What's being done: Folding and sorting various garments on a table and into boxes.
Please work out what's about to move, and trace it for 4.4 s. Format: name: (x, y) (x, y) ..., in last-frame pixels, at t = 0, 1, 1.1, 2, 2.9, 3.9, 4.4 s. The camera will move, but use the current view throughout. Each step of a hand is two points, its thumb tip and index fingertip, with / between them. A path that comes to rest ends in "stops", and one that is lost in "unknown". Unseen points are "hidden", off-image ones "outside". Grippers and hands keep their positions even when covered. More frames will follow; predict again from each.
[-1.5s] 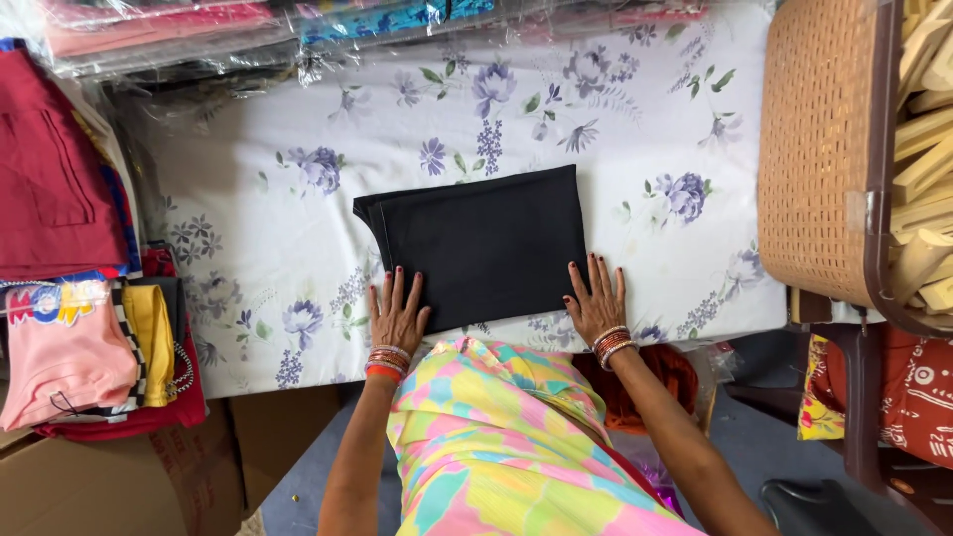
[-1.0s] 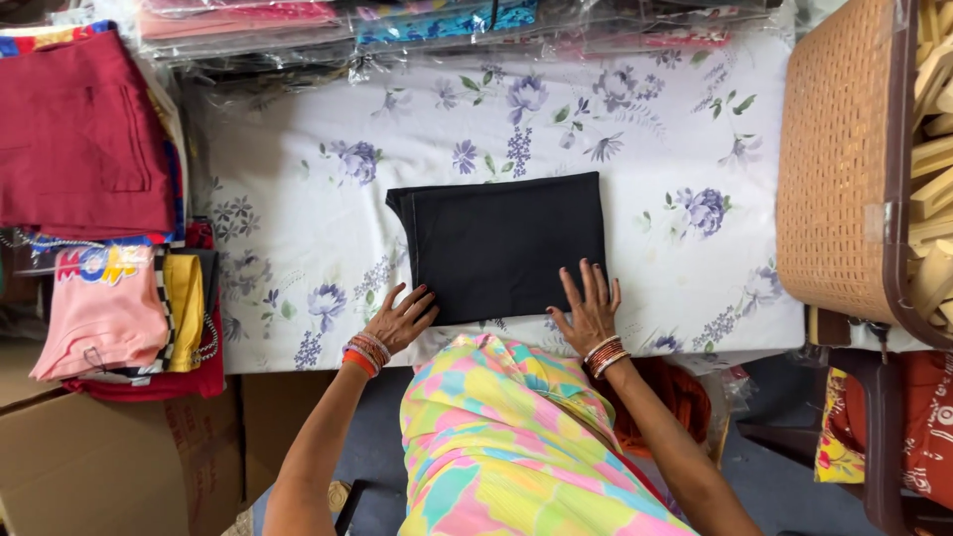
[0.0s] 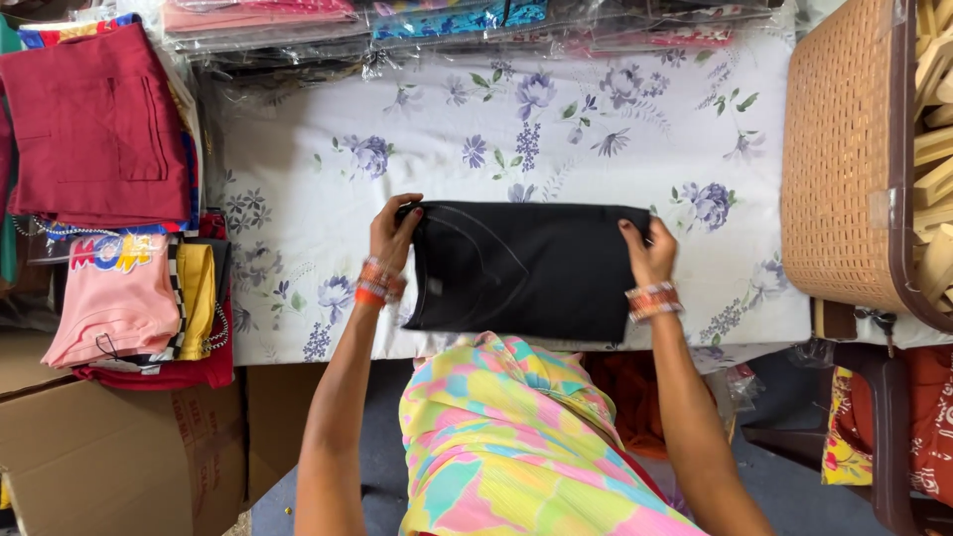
folded black top with white stitching: (526, 271) (508, 240) (508, 240) (508, 240) (520, 253) (528, 240) (521, 245)
left hand: (419, 212)/(419, 198) (459, 229)/(428, 198) (456, 231)/(426, 201) (412, 307)/(403, 301) (427, 188)/(417, 187) (470, 319)/(483, 294) (536, 331)/(543, 329)
right hand: (623, 221)/(629, 222) (540, 233)/(542, 199) (541, 231)/(542, 197) (537, 217)/(536, 187) (511, 311)/(505, 282) (591, 291)/(600, 258) (594, 236)/(610, 226)

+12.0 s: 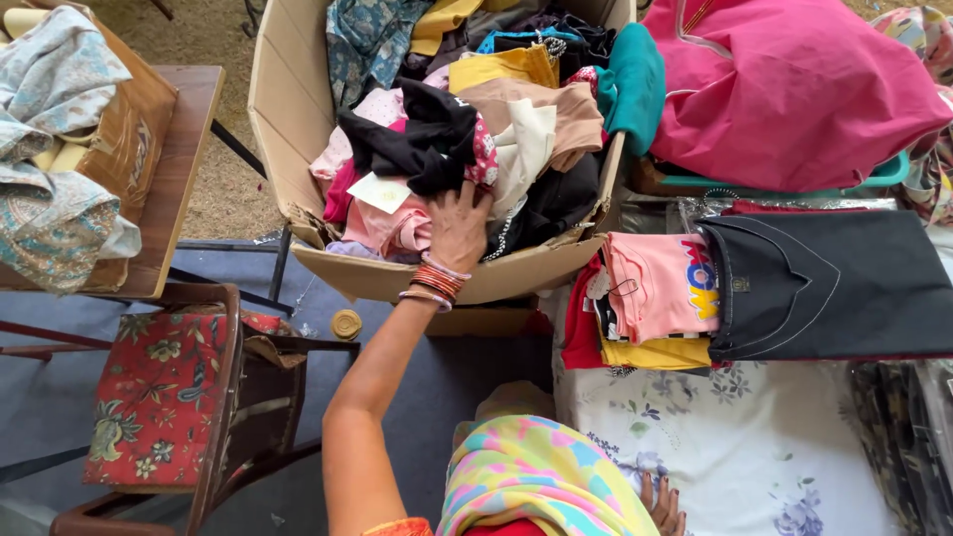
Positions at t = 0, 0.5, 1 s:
left hand: (477, 220)/(486, 199) (487, 231)/(479, 220) (519, 167)/(523, 158)

